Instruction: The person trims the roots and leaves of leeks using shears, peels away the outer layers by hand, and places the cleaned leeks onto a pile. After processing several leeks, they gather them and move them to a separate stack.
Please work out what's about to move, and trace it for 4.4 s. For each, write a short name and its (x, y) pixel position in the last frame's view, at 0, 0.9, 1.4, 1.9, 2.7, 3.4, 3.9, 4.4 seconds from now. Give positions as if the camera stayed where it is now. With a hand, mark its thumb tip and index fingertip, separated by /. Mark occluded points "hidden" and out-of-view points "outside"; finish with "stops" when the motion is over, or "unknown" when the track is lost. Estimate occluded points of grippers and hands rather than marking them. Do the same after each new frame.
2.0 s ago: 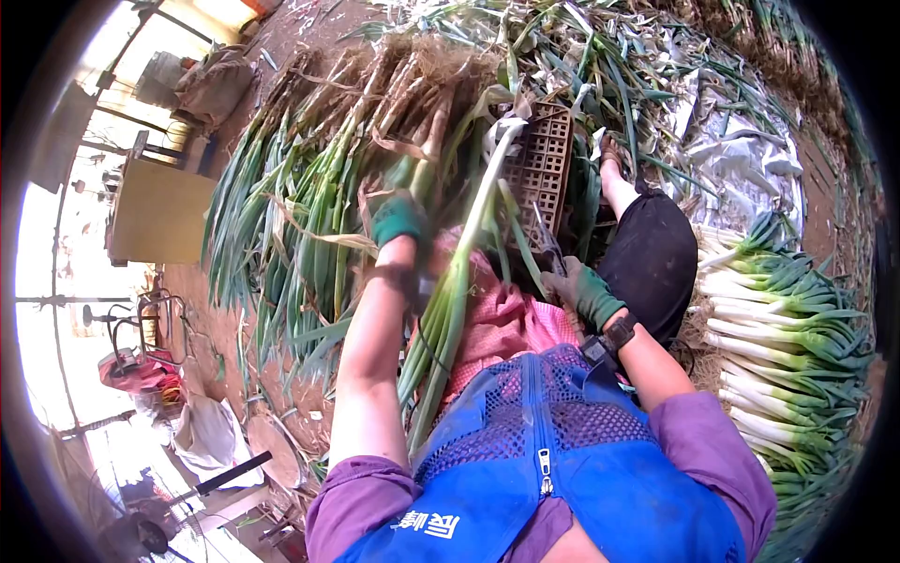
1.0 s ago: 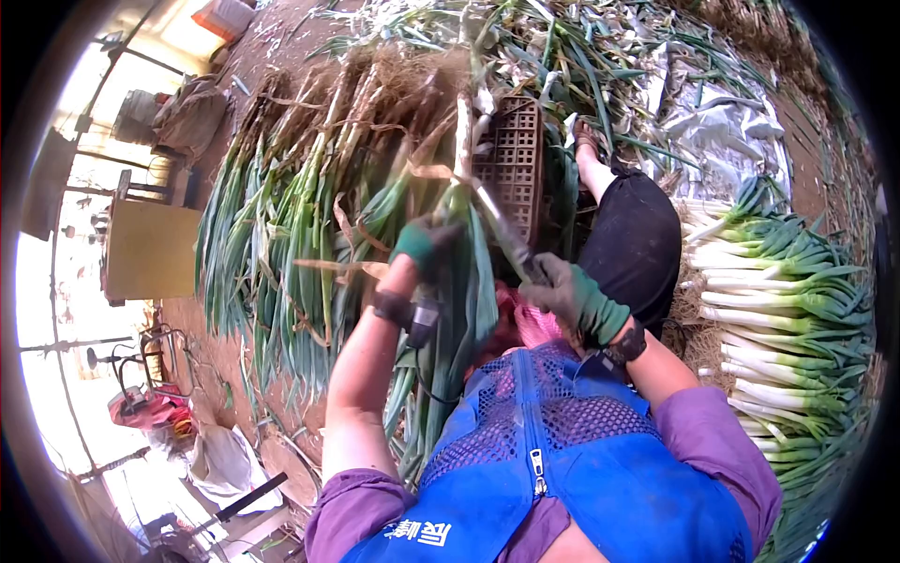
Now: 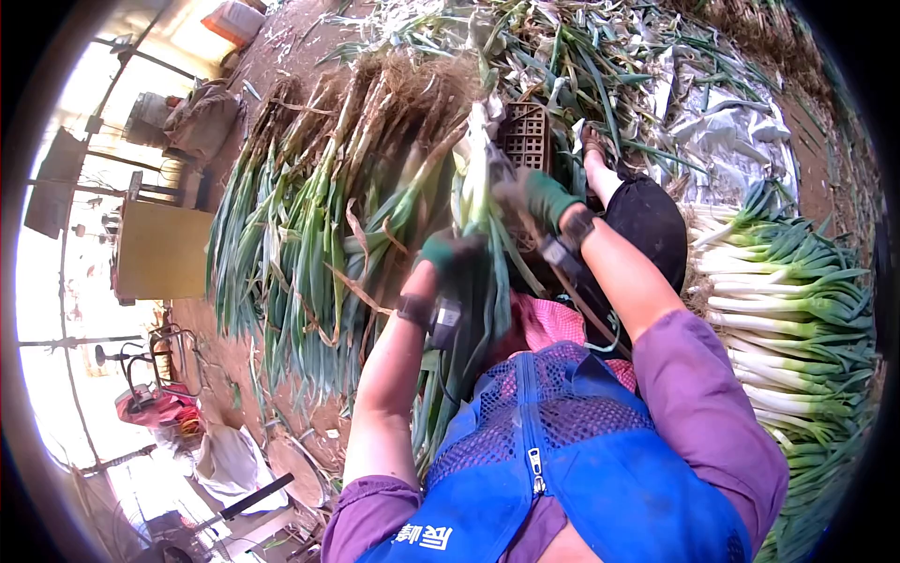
metal trimming tool with hose: (506, 172) (544, 224) (526, 168) (528, 244) (543, 243) (521, 273) (519, 226) (527, 244)
bunch of leeks: (474, 218) (474, 251) (475, 250) (469, 251) (469, 251) (477, 221) (470, 225) (481, 224)
left hand: (478, 239)/(473, 240) (480, 264)/(476, 265) (488, 267)/(481, 269) (417, 244)/(394, 224) (466, 246)/(463, 237) (464, 221)/(458, 229) (476, 251)/(481, 243) (500, 236)/(476, 227)
right hand: (497, 192)/(514, 194) (535, 239)/(544, 247) (517, 188)/(527, 189) (530, 275)/(551, 258) (543, 274)/(544, 279) (529, 318)/(540, 307) (515, 243)/(527, 253) (527, 269)/(536, 277)

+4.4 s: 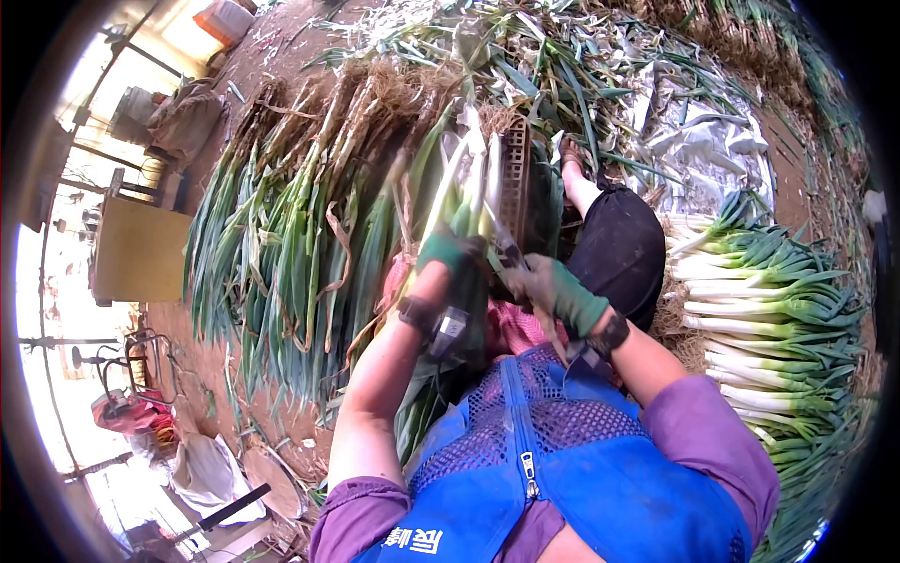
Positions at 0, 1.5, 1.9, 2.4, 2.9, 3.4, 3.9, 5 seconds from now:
metal trimming tool with hose: (508, 249) (529, 267) (523, 265) (519, 265) (503, 267) (494, 266) (500, 252) (509, 204)
bunch of leeks: (464, 228) (447, 246) (447, 246) (447, 246) (447, 217) (444, 217) (449, 211) (453, 203)
left hand: (481, 241)/(457, 233) (376, 94)/(355, 63) (384, 208)/(366, 196) (396, 236)/(373, 225) (445, 221)/(427, 215) (445, 227)/(429, 226) (462, 225)/(431, 210) (465, 212)/(450, 210)
right hand: (507, 274)/(516, 282) (536, 297)/(537, 306) (530, 294)/(530, 300) (522, 296)/(529, 304) (507, 308)/(504, 299) (496, 297)/(507, 303) (502, 291)/(513, 289) (497, 228)/(509, 235)

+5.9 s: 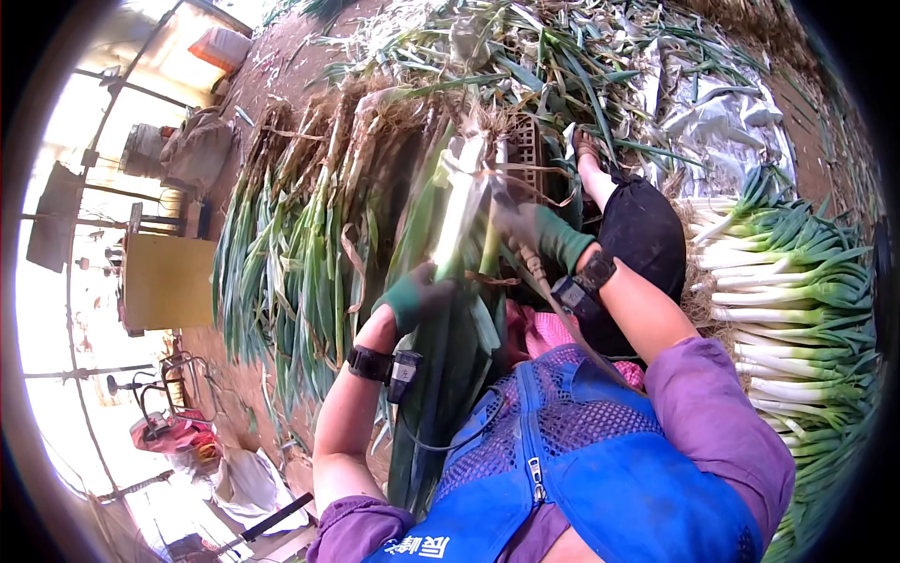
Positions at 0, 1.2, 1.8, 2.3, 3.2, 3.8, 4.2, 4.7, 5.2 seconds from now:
metal trimming tool with hose: (503, 200) (502, 258) (481, 199) (525, 219) hidden hidden hidden (520, 271) (520, 271)
bunch of leeks: (453, 267) (443, 262) (454, 272) (450, 257) (467, 228) (445, 247) (441, 269) (399, 295) (434, 316)
loose leek peelings: hidden hidden hidden hidden hidden hidden hidden (469, 168) (552, 125)
left hand: (459, 282)/(450, 274) (438, 267)/(434, 262) (459, 288)/(452, 267) (358, 240)/(355, 235) (473, 228)/(473, 224) (452, 246)/(452, 226) (470, 278)/(450, 213) (416, 303)/(416, 252) (460, 347)/(463, 276)
right hand: (495, 218)/(508, 234) (505, 289)/(513, 299) (471, 216)/(487, 219) (517, 237)/(526, 243) (487, 219)/(485, 225) (475, 210)/(459, 204) (434, 238)/(413, 215) (495, 184)/(561, 75) (468, 162)/(479, 117)

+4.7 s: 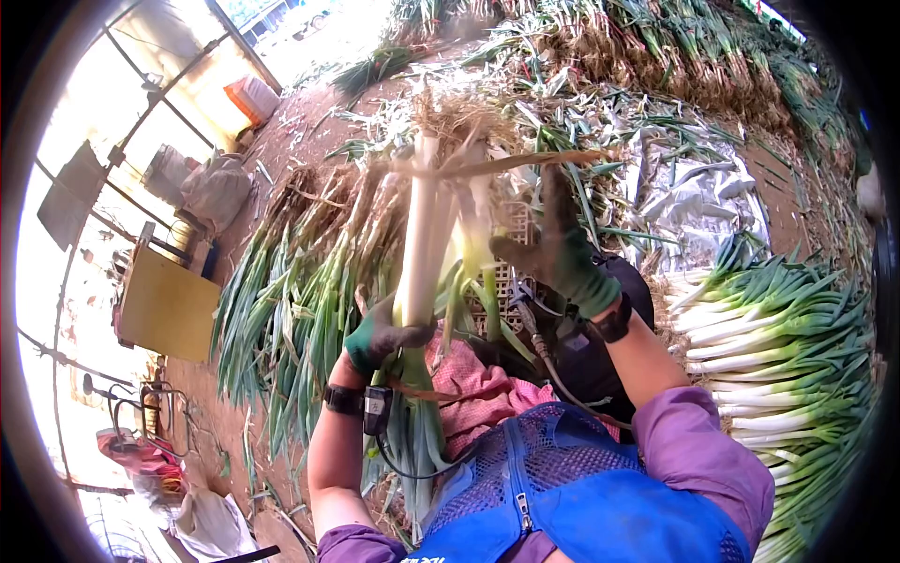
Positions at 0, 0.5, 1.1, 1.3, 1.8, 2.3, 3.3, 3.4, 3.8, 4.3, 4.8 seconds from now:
bunch of leeks: (412, 331) (438, 350) (415, 374) (413, 372) (440, 361) (453, 355) (452, 359) (447, 368) (379, 373) (383, 398) (332, 374)
loose leek peelings: (478, 232) (540, 205) (593, 139) (644, 132) (527, 259) (524, 234) (557, 180) (584, 164) (636, 179) (498, 252) (715, 213)
left hand: (430, 331)/(430, 297) (462, 368)/(466, 317) (441, 394)/(438, 348) (438, 385)/(415, 344) (460, 373)/(432, 345) (473, 367)/(445, 343) (473, 376)/(459, 341) (464, 387)/(451, 350) (390, 385)/(398, 354) (392, 411)/(404, 366) (341, 376)/(337, 349)
right hand: (497, 241)/(545, 164) (475, 232)/(485, 198) (603, 113)/(612, 98) (634, 110)/(638, 96) (511, 259)/(513, 243) (525, 216)/(524, 215) (539, 182)/(534, 169) (577, 156)/(577, 147) (646, 156)/(633, 137) (479, 198)/(465, 205) (722, 201)/(730, 197)

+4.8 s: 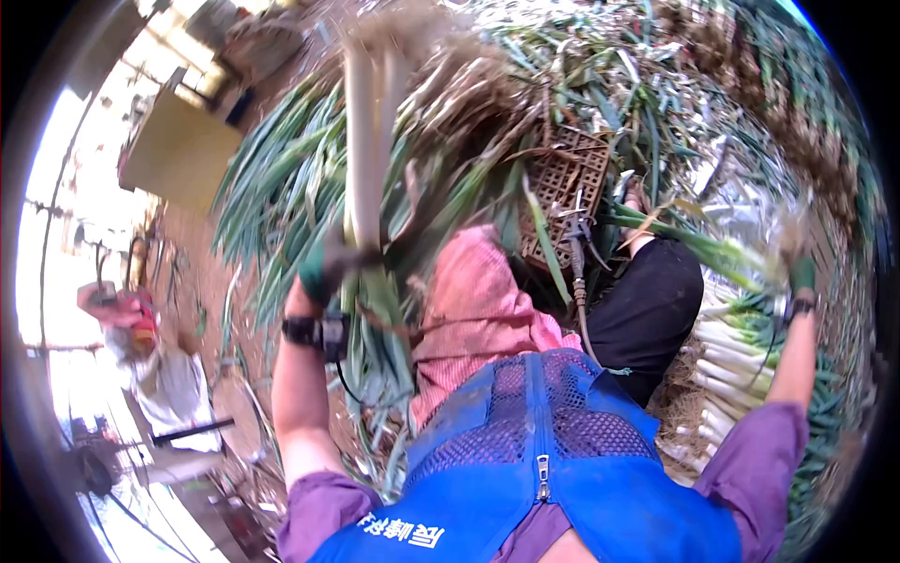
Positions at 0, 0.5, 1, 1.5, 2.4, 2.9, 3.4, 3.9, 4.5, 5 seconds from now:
bunch of leeks: (366, 253) (268, 170) (250, 143) (172, 215) (112, 413) (137, 468) (148, 455) (183, 323) (157, 186) (68, 237)
loose leek peelings: (773, 253) (679, 67) hidden hidden hidden hidden hidden hidden hidden hidden
left hand: (378, 258)/(379, 224) (300, 145)/(297, 137) (289, 107)/(279, 105) (161, 182)/(189, 151) (86, 453)/(56, 304) (96, 432)/(89, 251) (122, 427)/(124, 255) (159, 330)/(154, 260) (165, 124)/(180, 116) unknown
right hand: (784, 248)/(791, 249) (673, 88)/(668, 59) (389, 291)/(383, 286) (594, 141)/(586, 106) (552, 158)/(537, 140) (303, 312)/(288, 303) (383, 262)/(374, 246) (384, 387)/(381, 371) (380, 144)/(347, 5) (350, 392)/(312, 339)

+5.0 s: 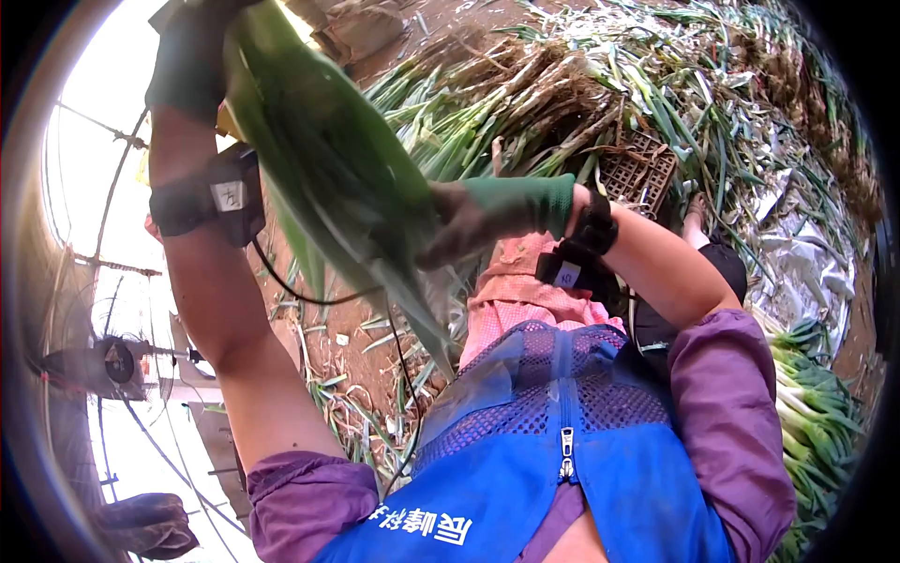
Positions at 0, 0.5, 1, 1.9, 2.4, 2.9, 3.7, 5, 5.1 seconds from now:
metal trimming tool with hose: (637, 236) (637, 236) (637, 236) (637, 236) (637, 236) (637, 236) (622, 223) (641, 245) (641, 247)
bunch of leeks: (267, 49) (641, 123) (656, 276) hidden outside outside hidden hidden hidden
slender unpeeled leek: hidden hidden hidden hidden hidden hidden (553, 161) (576, 190) (573, 189)
left hand: outside (638, 158)/(635, 122) (661, 305)/(664, 250) (773, 212)/(791, 171) (643, 231)/(648, 209) (636, 267)/(625, 273) (618, 256)/(615, 252) (563, 208)/(559, 207) (562, 201)/(557, 197)
right hand: (420, 250)/(398, 212) (676, 148)/(636, 99) (689, 310)/(676, 256) outside (700, 561)/outside (702, 554)/outside (613, 229)/(621, 222) (628, 271)/(644, 268) (628, 271)/(644, 267)

